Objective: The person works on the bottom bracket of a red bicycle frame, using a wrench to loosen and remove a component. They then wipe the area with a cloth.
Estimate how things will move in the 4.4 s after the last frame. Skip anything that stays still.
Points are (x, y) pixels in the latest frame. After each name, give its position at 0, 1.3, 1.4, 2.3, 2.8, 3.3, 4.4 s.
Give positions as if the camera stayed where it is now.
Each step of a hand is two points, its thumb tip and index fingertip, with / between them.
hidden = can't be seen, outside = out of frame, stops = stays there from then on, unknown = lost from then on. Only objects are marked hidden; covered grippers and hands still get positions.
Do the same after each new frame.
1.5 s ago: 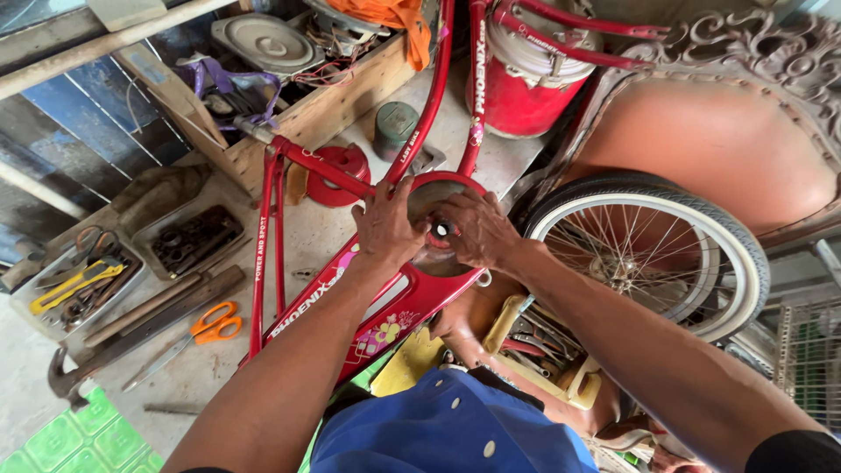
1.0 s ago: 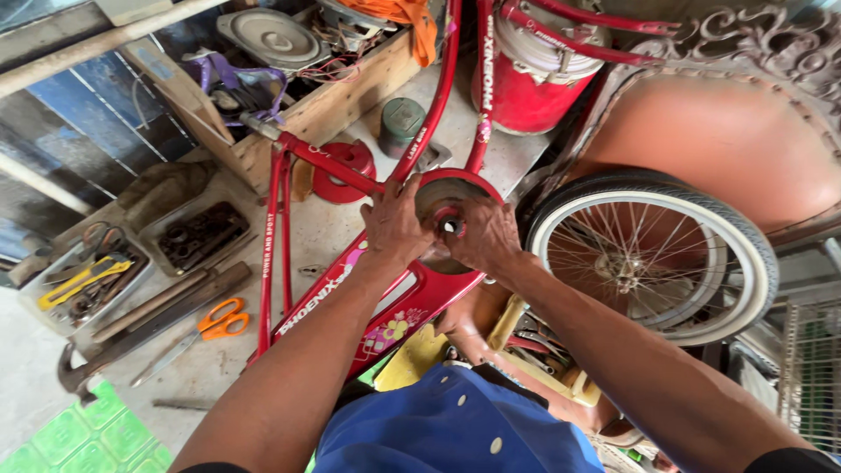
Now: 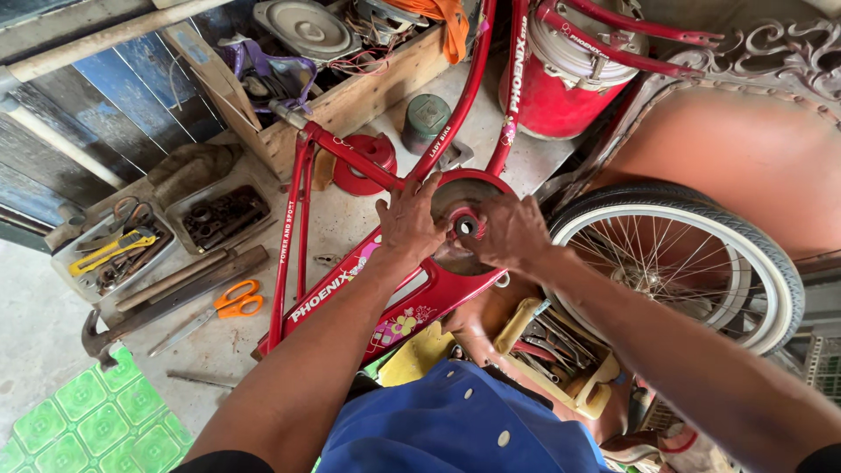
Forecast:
dirty beige and red cloth: (683, 447) (683, 447) (683, 447) (683, 447) (683, 447) (686, 444) (691, 351)
left hand: (447, 227)/(435, 171) (453, 228)/(434, 173) (449, 229)/(432, 170) (553, 310)/(557, 259) (653, 410)/(657, 360) (692, 461)/(700, 413) (744, 387)/(708, 348)
right hand: (459, 243)/(471, 209) (466, 237)/(472, 215) (467, 230)/(472, 211) (605, 319)/(610, 316) (695, 420)/(698, 417) (688, 465)/(732, 437) (720, 375)/(694, 374)

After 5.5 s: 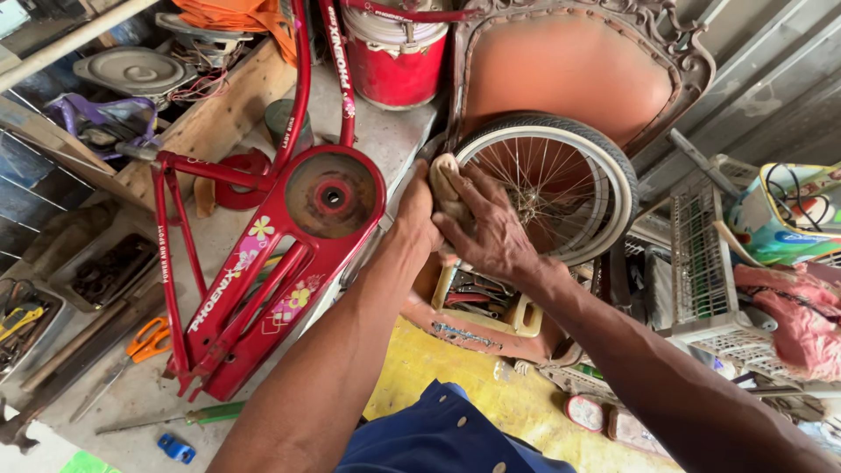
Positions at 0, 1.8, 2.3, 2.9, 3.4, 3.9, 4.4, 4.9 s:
dirty beige and red cloth: (449, 188) (426, 178) (414, 166) (397, 146) (377, 144) (368, 142) stops
large silver adjustable wrench: (390, 219) (390, 219) (390, 219) (390, 219) (390, 219) (390, 219) (374, 162) (416, 168)
right hand: (438, 214)/(448, 165) (412, 142)/(436, 132) (399, 139)/(419, 134) (378, 129)/(401, 114) (359, 136)/(368, 122) (371, 216)/(361, 203) (383, 186)/(386, 184) (434, 201)/(444, 187)

